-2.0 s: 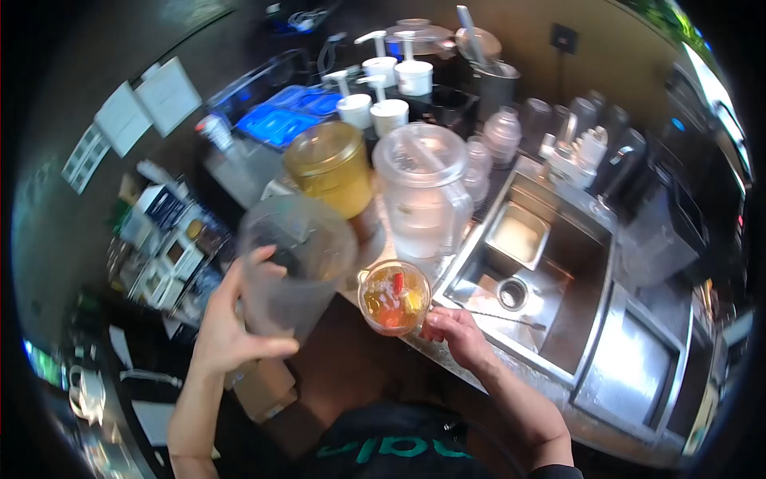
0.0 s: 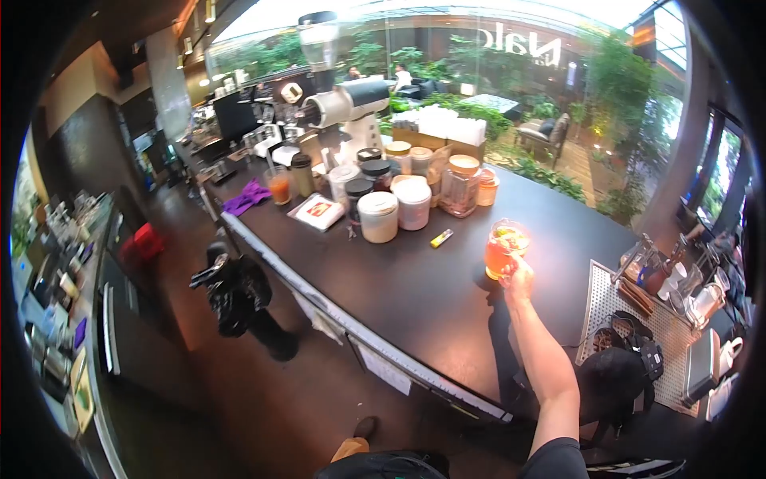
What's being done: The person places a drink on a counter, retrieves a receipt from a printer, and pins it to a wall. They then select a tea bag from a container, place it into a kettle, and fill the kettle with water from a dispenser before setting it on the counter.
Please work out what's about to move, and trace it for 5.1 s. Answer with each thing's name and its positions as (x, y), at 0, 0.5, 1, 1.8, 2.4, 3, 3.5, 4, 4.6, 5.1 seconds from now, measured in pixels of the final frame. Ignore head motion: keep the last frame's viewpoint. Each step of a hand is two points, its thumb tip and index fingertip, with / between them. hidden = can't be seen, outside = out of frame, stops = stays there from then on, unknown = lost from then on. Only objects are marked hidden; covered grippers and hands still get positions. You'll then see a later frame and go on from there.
white paper receipt: hidden hidden hidden hidden hidden hidden hidden hidden (512, 468) (486, 375)

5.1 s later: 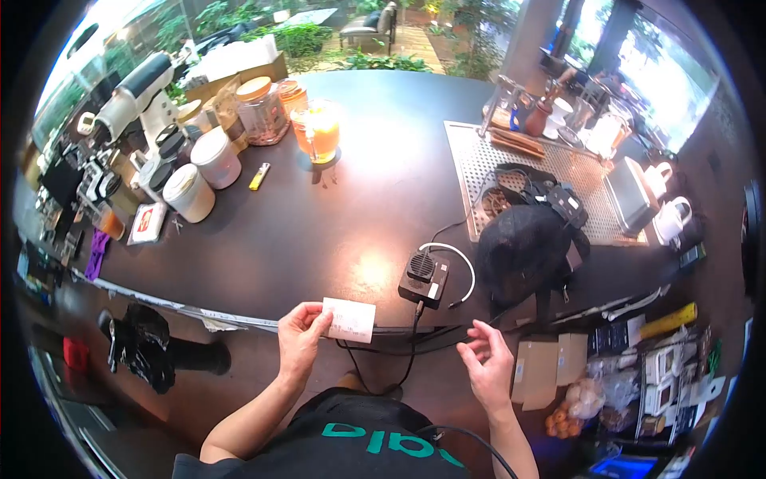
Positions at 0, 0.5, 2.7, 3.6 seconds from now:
white paper receipt: (348, 320) (334, 211) (365, 154) (365, 154)
left hand: (330, 311)/(331, 308) (322, 210)/(325, 195) (134, 332)/(114, 309) (409, 338)/(433, 315)
right hand: (461, 349)/(475, 325) (418, 349)/(437, 336) (423, 390)/(422, 379) unknown

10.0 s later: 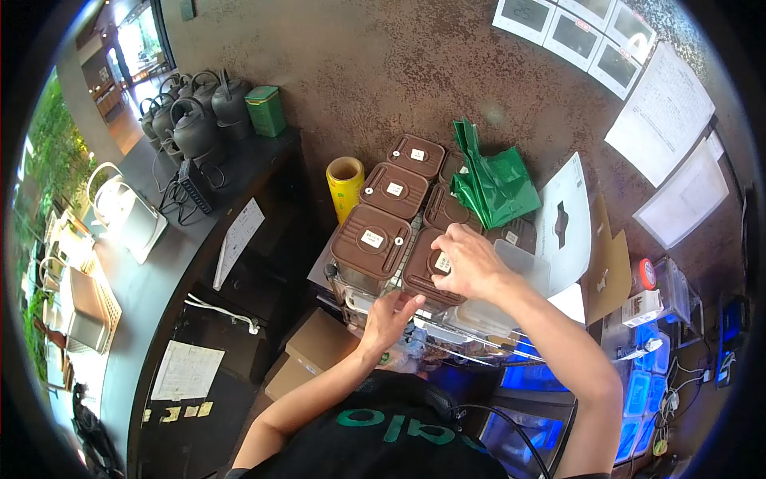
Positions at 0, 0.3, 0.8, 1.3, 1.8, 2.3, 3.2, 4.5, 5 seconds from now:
brown container lid with white label: (439, 263) (440, 267) (440, 265) (439, 267) (438, 270) (435, 258) (512, 239) (440, 268) (439, 269)
left hand: (424, 301)/(409, 304) (419, 300)/(394, 287) (424, 303)/(398, 286) (460, 313)/(389, 283) (456, 314)/(389, 284) (453, 313)/(391, 283) (435, 283)/(432, 263) (355, 323)/(358, 313) (348, 327)/(352, 322)
right hand: (438, 281)/(438, 250) (440, 282)/(441, 251) (438, 279)/(440, 251) (439, 279)/(442, 251) (440, 280)/(441, 252) (441, 263)/(446, 232) (532, 256)/(542, 222) (441, 277)/(447, 246) (438, 288)/(440, 253)

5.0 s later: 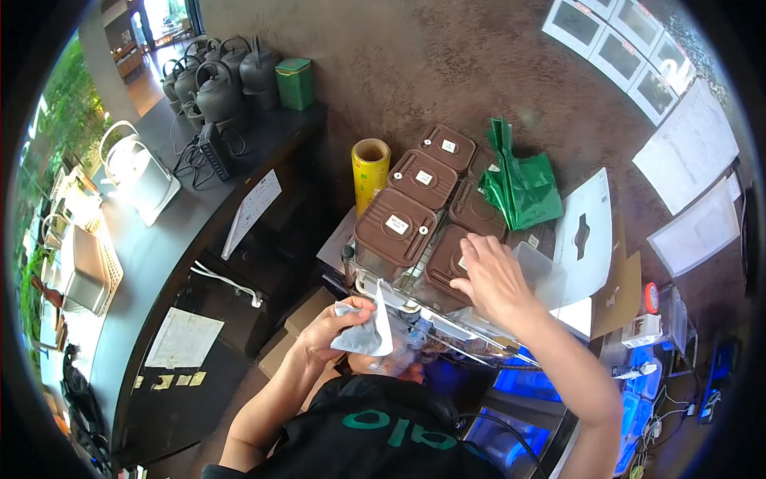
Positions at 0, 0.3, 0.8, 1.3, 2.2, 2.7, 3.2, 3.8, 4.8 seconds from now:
white tea bag: (365, 328) (301, 362) (293, 468) (167, 473) (87, 364) (89, 355) (117, 461) hidden hidden
black tea kettle: hidden hidden hidden hidden (195, 103) (250, 91) (90, 244) hidden hidden
left hand: (364, 313)/(368, 307) (299, 352)/(301, 343) (288, 470)/(275, 451) (171, 474)/(150, 456) (86, 377)/(87, 375) (88, 363)/(89, 362) unknown
right hand: (460, 283)/(466, 248) (448, 303)/(466, 271) (331, 473)/(327, 432) (180, 467)/(177, 463) (182, 83)/(191, 76) (243, 47)/(247, 39) unknown

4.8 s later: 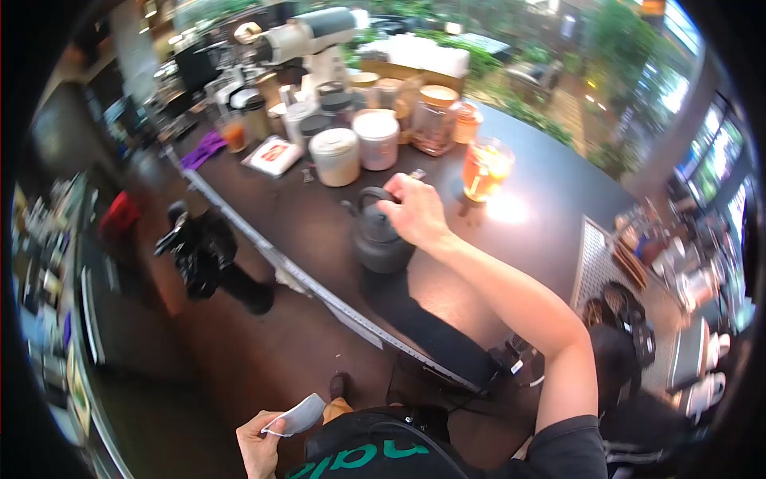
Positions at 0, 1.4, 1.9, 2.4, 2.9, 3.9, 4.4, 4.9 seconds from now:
white tea bag: (300, 416) hidden (465, 420) (463, 406) (436, 411) (435, 403) (427, 389) (431, 403)
left hand: (282, 420)/(286, 418) (463, 450)/(471, 449) (467, 425)/(473, 420) (437, 368)/(442, 360) (414, 394)/(409, 393) (407, 393)/(398, 387) (430, 377)/(458, 343) (415, 403)/(408, 400)
right hand: (380, 204)/(390, 194) (267, 404)/(298, 417) (467, 427)/(483, 403) (464, 409)/(469, 407) (437, 409)/(447, 405) (431, 409)/(445, 408) (425, 397)/(436, 393) (428, 404)/(437, 399)

